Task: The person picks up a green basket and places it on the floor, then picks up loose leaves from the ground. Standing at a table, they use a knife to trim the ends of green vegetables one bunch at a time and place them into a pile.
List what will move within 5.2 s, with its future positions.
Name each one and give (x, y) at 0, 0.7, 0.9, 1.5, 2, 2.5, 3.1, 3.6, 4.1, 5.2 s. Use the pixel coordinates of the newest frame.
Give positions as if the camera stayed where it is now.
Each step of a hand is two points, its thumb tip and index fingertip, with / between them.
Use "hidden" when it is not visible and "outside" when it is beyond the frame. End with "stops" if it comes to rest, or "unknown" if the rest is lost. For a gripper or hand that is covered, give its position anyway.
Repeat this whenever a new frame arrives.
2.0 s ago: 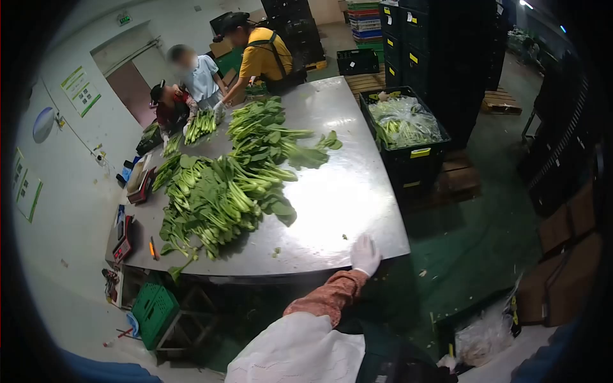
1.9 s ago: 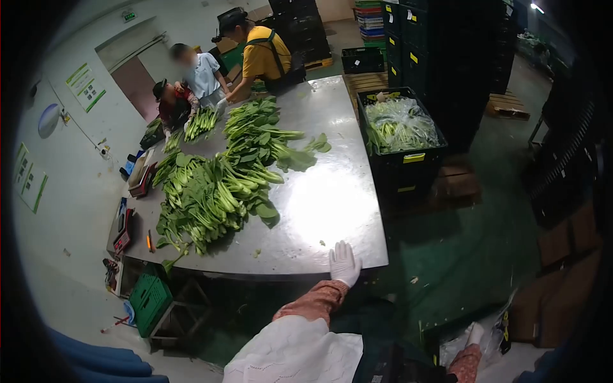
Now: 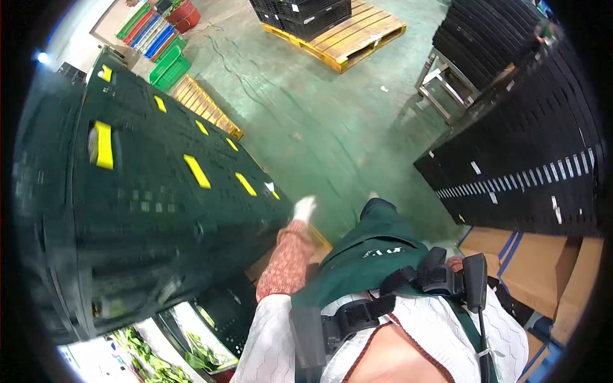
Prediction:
green plastic basket: hidden (168, 70) (168, 70) (168, 70) (168, 70) (168, 70) (172, 71) (162, 67) (166, 50) (226, 55)
left hand: (309, 198)/(311, 199) (271, 168)/(270, 171) (240, 128)/(241, 131) (200, 69)/(201, 72) (183, 69)/(185, 70) (170, 67)/(173, 68) (180, 35)/(183, 35) (188, 28)/(191, 28) (229, 23)/(231, 23) (246, 22)/(246, 27)
right hand: (433, 256)/(434, 259) (294, 49)/(295, 53) (279, 48)/(281, 50) (254, 25)/(256, 26) (198, 29)/(200, 30) (198, 30)/(200, 30) (182, 50)/(183, 51) (170, 52)/(169, 52) (151, 45)/(150, 45) (207, 28)/(203, 36)

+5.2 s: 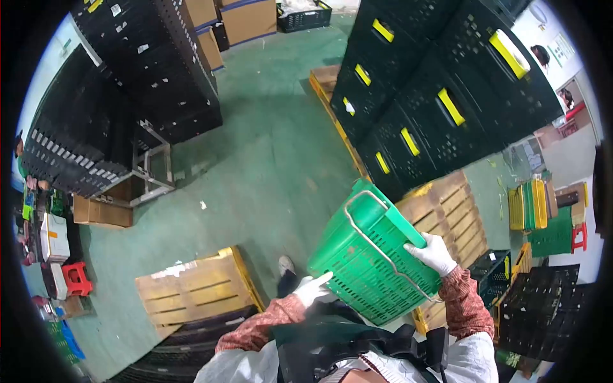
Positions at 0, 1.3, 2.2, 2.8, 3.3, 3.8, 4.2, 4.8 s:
green plastic basket: (375, 254) (277, 19) outside outside outside (391, 32) stops
left hand: (329, 276)/(331, 275) (237, 18)/(239, 22) outside outside outside outside outside outside
right hand: (408, 249)/(414, 244) outside outside outside outside outside outside outside

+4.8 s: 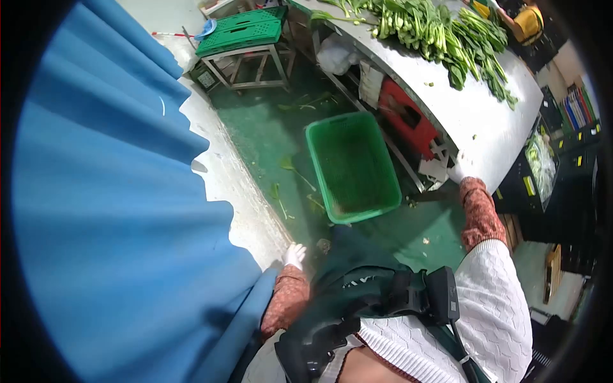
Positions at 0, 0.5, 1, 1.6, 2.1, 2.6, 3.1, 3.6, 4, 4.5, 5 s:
left hand: (291, 243)/(294, 243) (271, 237)/(279, 238) (262, 244)/(268, 245) (247, 205)/(254, 207) (233, 157)/(240, 162) (218, 115)/(221, 119) (214, 112)/(217, 118) (218, 101)/(221, 107) (229, 97)/(232, 103) (251, 87)/(252, 92) (277, 104)/(275, 99)
right hand: (450, 169)/(464, 149) (450, 167)/(464, 149) (449, 166)/(463, 148) (449, 165)/(462, 150) (452, 164)/(465, 154) (394, 146)/(408, 138) (326, 165)/(340, 165) (326, 109)/(331, 112) (324, 103)/(330, 106) (287, 88)/(293, 90) (317, 96)/(323, 95)

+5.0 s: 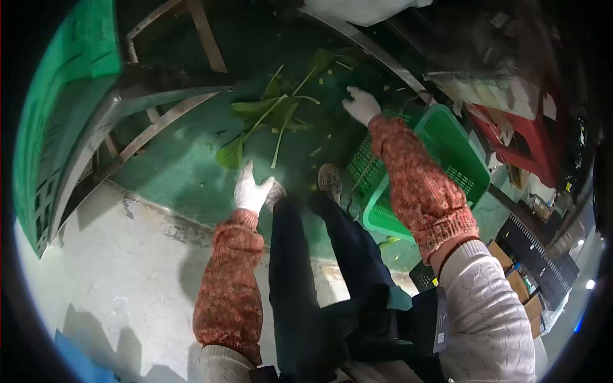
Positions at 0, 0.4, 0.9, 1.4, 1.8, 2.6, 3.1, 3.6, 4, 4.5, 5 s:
handful of loose long-stemmed leaves: (276, 108) (276, 108) (290, 97) (298, 107) (466, 207) hidden hidden hidden hidden hidden hidden
left hand: (271, 179)/(249, 160) (279, 119)/(261, 86) (283, 118)/(264, 104) (311, 151)/(304, 136) (436, 275)/(427, 235) unknown
right hand: (344, 102)/(349, 88) (337, 56)/(345, 38) (321, 80)/(327, 71) (299, 134)/(307, 125) (453, 244)/(471, 217) unknown

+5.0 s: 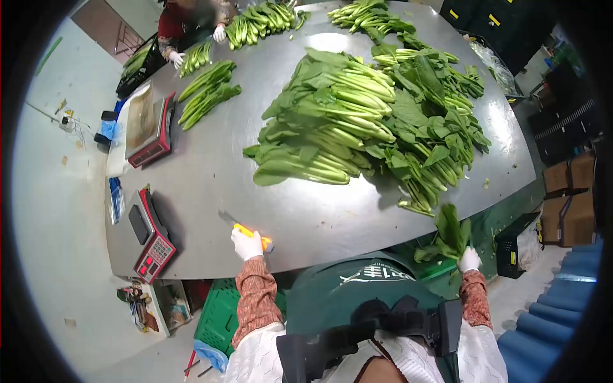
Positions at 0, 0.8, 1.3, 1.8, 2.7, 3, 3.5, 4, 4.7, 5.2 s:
orange-handled knife: (245, 231) (384, 135) (371, 56) (346, 82) (490, 196) (464, 200) (468, 198) (488, 210) (471, 204) (482, 210)
large bunch of leafy greens: (350, 84) (350, 84) (347, 74) (322, 82) (389, 151) (389, 151) (442, 149) (463, 160) stops
leafy green vegetable stalk: hidden hidden hidden hidden hidden hidden hidden (465, 188) (440, 191) (459, 197)
left hand: (256, 231)/(239, 230) (343, 187)/(342, 171) (332, 157)/(333, 154) (335, 155)/(330, 160) (335, 218)/(357, 235) (392, 161)/(381, 131) (437, 183)/(455, 170) (451, 194)/(460, 169) (427, 193)/(442, 168) (464, 204)/(461, 192)
right hand: (458, 262)/(465, 253) (378, 142)/(368, 137) (369, 62)/(376, 65) (342, 91)/(349, 89) (483, 185)/(476, 185) (462, 190)/(454, 193) (468, 185)/(461, 189) (474, 204)/(468, 192) (468, 199)/(463, 201) (477, 205)/(481, 194)

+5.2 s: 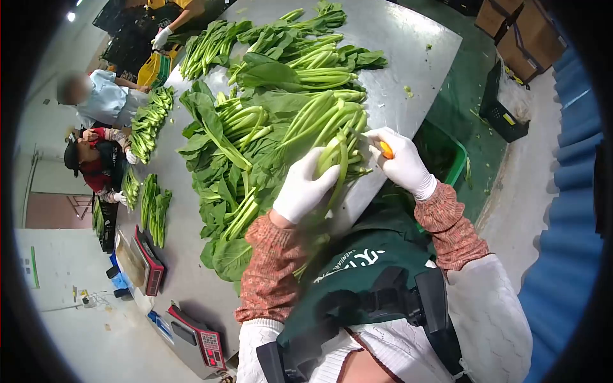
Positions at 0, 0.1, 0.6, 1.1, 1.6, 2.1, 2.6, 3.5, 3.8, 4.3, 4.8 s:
orange-handled knife: (381, 146) (377, 155) (405, 137) (397, 141) (379, 107) (375, 102) (392, 128) (415, 126) (392, 149) (375, 103) (365, 100)
leafy green vegetable stalk: (332, 165) (337, 166) (359, 163) (371, 150) (291, 162) (346, 146) (345, 146) (315, 155) (329, 161) (234, 175) (257, 161)
leafy green vegetable stalk: hidden hidden hidden hidden (342, 134) (351, 129) (359, 129) (340, 163) (352, 157) (243, 168) (278, 156)
leafy green vegetable stalk: hidden hidden hidden hidden hidden hidden hidden (357, 126) (357, 126) (357, 126) (324, 136)
left hand: (340, 169)/(336, 155) (345, 172)/(342, 159) (369, 166)/(360, 150) (385, 174)/(362, 116) (298, 157)/(291, 154) (346, 143)/(340, 117) (350, 143)/(343, 122) (340, 166)/(345, 149) (340, 167)/(340, 151) (216, 163)/(209, 137) (291, 163)/(282, 144)
right hand: (368, 149)/(364, 134) (375, 157)/(369, 143) (386, 148)/(381, 146) (381, 152)/(384, 146) (368, 111)/(370, 111) (357, 114)/(371, 121) (389, 132)/(384, 123) (388, 145)/(369, 126) (392, 154)/(389, 140) (362, 107)/(367, 113) (342, 105)/(343, 113)

